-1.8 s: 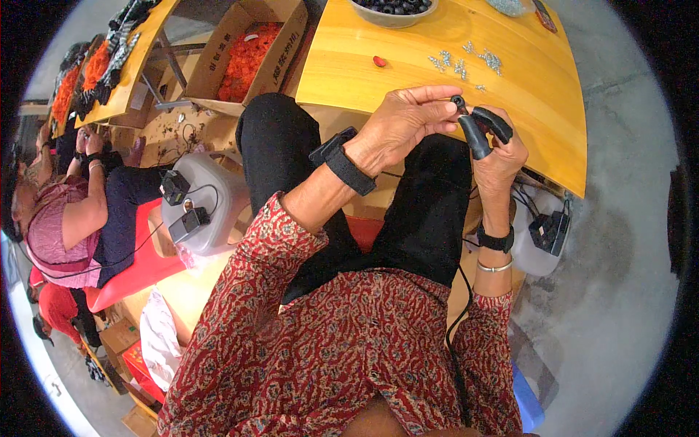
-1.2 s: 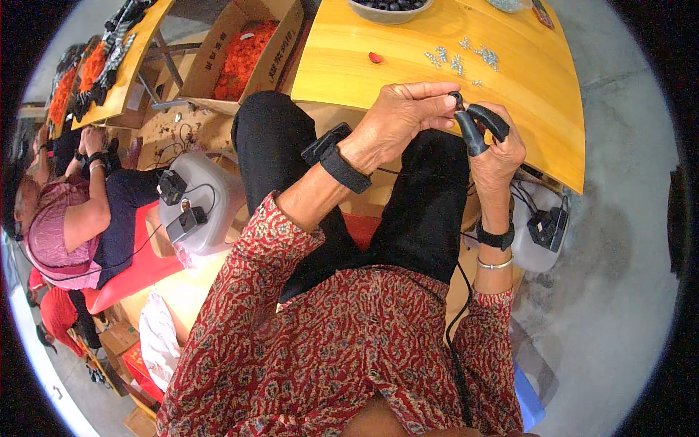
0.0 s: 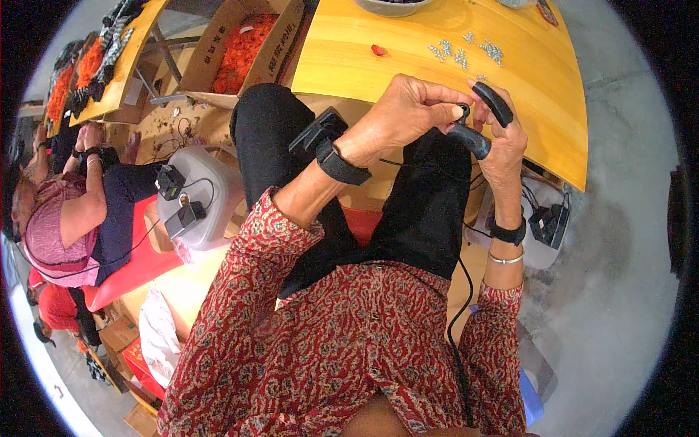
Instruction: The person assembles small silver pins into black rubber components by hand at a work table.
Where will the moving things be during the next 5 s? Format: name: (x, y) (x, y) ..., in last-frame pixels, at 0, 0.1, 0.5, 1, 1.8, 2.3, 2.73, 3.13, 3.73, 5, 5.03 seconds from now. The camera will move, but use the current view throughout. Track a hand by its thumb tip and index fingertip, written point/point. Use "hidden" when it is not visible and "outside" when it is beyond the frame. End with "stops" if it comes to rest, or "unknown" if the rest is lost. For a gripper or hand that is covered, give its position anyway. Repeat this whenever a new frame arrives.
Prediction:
black rubber ring: (463, 111) (464, 113) (467, 115) (468, 120) (486, 133) (490, 141) (493, 147) (493, 151) hidden hidden hidden
left hand: (460, 111)/(470, 104) (461, 115)/(471, 107) (463, 118)/(462, 103) (465, 122)/(462, 85) (480, 143)/(493, 110) (485, 173)/(502, 121) (486, 179)/(508, 127) (484, 179)/(508, 129) (471, 131)/(480, 103) (467, 111)/(480, 108) (467, 109)/(480, 106)
right hand: (453, 123)/(472, 87) (452, 126)/(469, 90) (451, 128)/(464, 100) (451, 135)/(460, 112) (468, 143)/(480, 125) (474, 148)/(485, 133) (474, 153)/(486, 138) (476, 154)/(487, 142) (583, 179)/(594, 167) (451, 3)/outside outside

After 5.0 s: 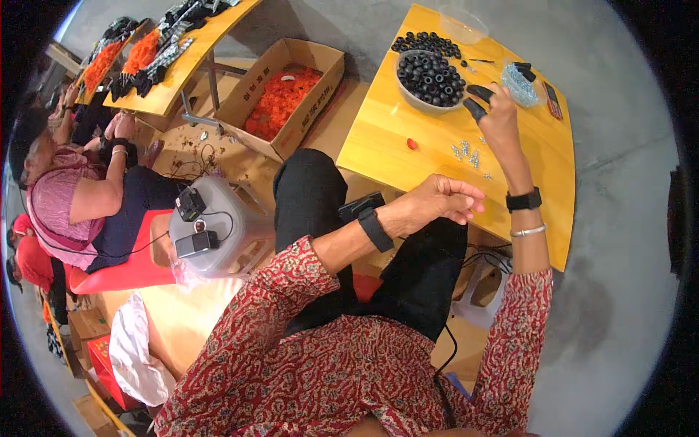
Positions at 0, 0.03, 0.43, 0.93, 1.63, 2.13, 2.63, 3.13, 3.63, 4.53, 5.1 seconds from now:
black rubber ring: hidden hidden hidden (456, 100) (448, 148) (450, 148) (444, 147) (447, 149) (446, 149) (447, 151) hidden
left hand: (471, 201)/(482, 198) (472, 199)/(482, 197) (471, 189)/(482, 189) (458, 163)/(470, 160) (444, 143)/(454, 140) stops
right hand: (476, 104)/(476, 93) (472, 100)/(472, 91) (467, 90)/(465, 88) (464, 107)/(464, 99) (469, 111)/(469, 98) (457, 83)/(447, 74) (456, 81)/(450, 70) (459, 67)/(453, 55) (464, 87)/(464, 85) (457, 77)/(444, 66) (456, 82)/(452, 77)

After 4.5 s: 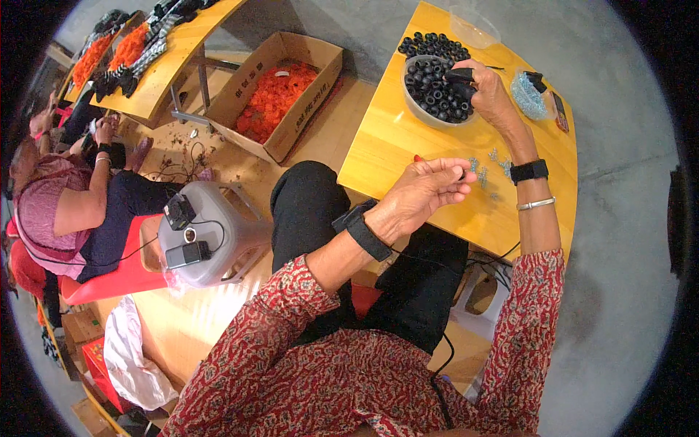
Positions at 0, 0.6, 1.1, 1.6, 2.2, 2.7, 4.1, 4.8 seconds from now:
black rubber ring: (462, 175) hidden hidden hidden (460, 175) (459, 172) (450, 167) (452, 174)
right hand: (472, 89)/(459, 77) (472, 96)/(468, 91) (469, 96)/(465, 93) (468, 92)/(459, 88) (463, 89)/(458, 86) (464, 91)/(456, 80) (476, 194)/(478, 187) (503, 176)/(506, 168)

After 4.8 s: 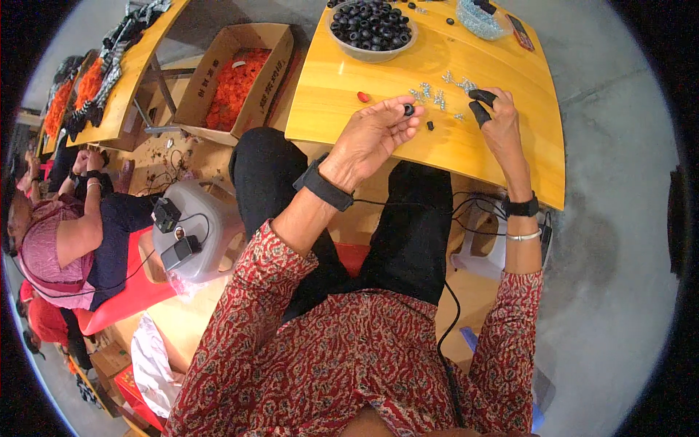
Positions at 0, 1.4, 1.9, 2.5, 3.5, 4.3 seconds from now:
black rubber ring: (408, 110) (417, 112) (429, 114) (429, 110) (446, 141) (446, 146)
small silver pin: hidden (482, 78) (445, 118) (442, 120) (449, 143) (451, 146)
left hand: (401, 106)/(413, 101) (408, 109)/(420, 102) (417, 113)/(430, 103) (416, 107)/(433, 107) (435, 134)/(449, 137) (436, 140)/(451, 137)
right hand: (476, 105)/(476, 96) (510, 83)/(482, 75) (455, 125)/(454, 105) (454, 130)/(454, 111) (456, 146)/(458, 124) (459, 147)/(457, 131)

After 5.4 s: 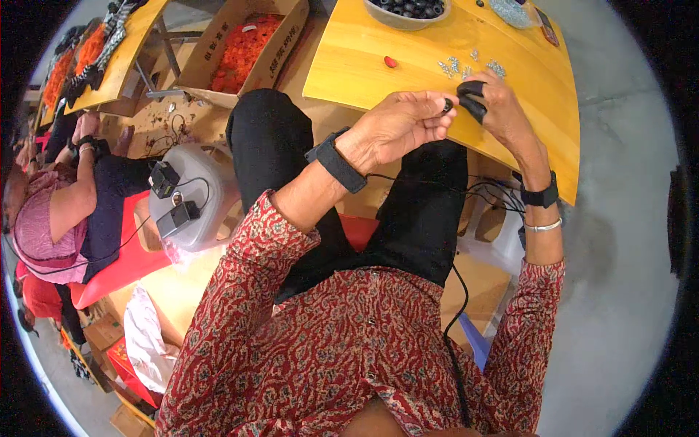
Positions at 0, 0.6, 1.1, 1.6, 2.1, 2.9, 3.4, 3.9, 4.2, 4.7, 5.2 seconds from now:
black rubber ring: (448, 105) (465, 107) (467, 107) (468, 108) (468, 103) (472, 96) (475, 100) stops
small black rubber sleeve: hidden (471, 109) (470, 114) (475, 109) (486, 107) (483, 105) (483, 107) (483, 107) (483, 109) (483, 108) hidden
left hand: (439, 101)/(456, 103) (454, 101)/(466, 103) (457, 100)/(466, 106) (460, 100)/(465, 106) (460, 97)/(473, 100) (462, 94)/(472, 90) (464, 98)/(474, 93) (467, 99)/(475, 95) stops
right hand: (470, 100)/(469, 92) (473, 116)/(472, 101) (477, 119)/(481, 103) (476, 116)/(484, 103) (489, 119)/(496, 108) (481, 119)/(490, 109) (482, 122)/(489, 109) (484, 122)/(492, 110) (482, 123)/(491, 111) (482, 125)/(490, 115) (483, 129)/(490, 119)

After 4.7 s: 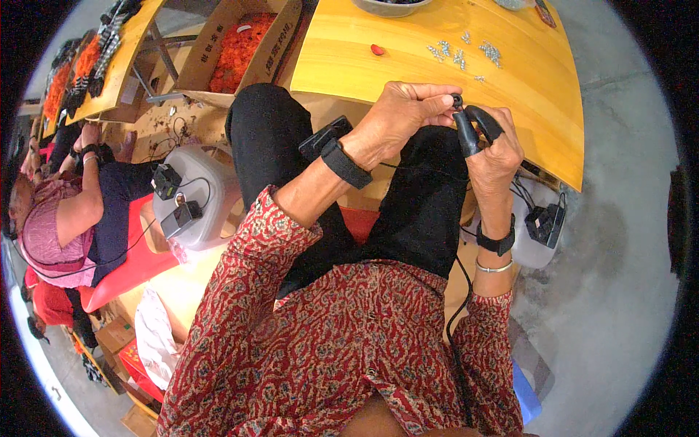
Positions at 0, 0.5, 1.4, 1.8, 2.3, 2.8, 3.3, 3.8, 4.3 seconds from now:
black rubber ring: (455, 101) (453, 100) (452, 104) (451, 104) (456, 117) (465, 115) stops
left hand: (448, 98)/(458, 93) (449, 99)/(454, 93) (453, 105)/(457, 100) (453, 102)/(458, 101) (457, 119)/(466, 113) (463, 114)/(473, 112) (463, 112)/(472, 115) (460, 112)/(456, 94) (462, 118)/(460, 96)
right hand: (464, 123)/(471, 112) (466, 127)/(472, 116) (459, 125)/(468, 116) (456, 125)/(470, 106) (453, 131)/(469, 98) (459, 133)/(470, 102) (460, 128)/(469, 100) (458, 127)/(466, 103) (456, 136)/(459, 112)

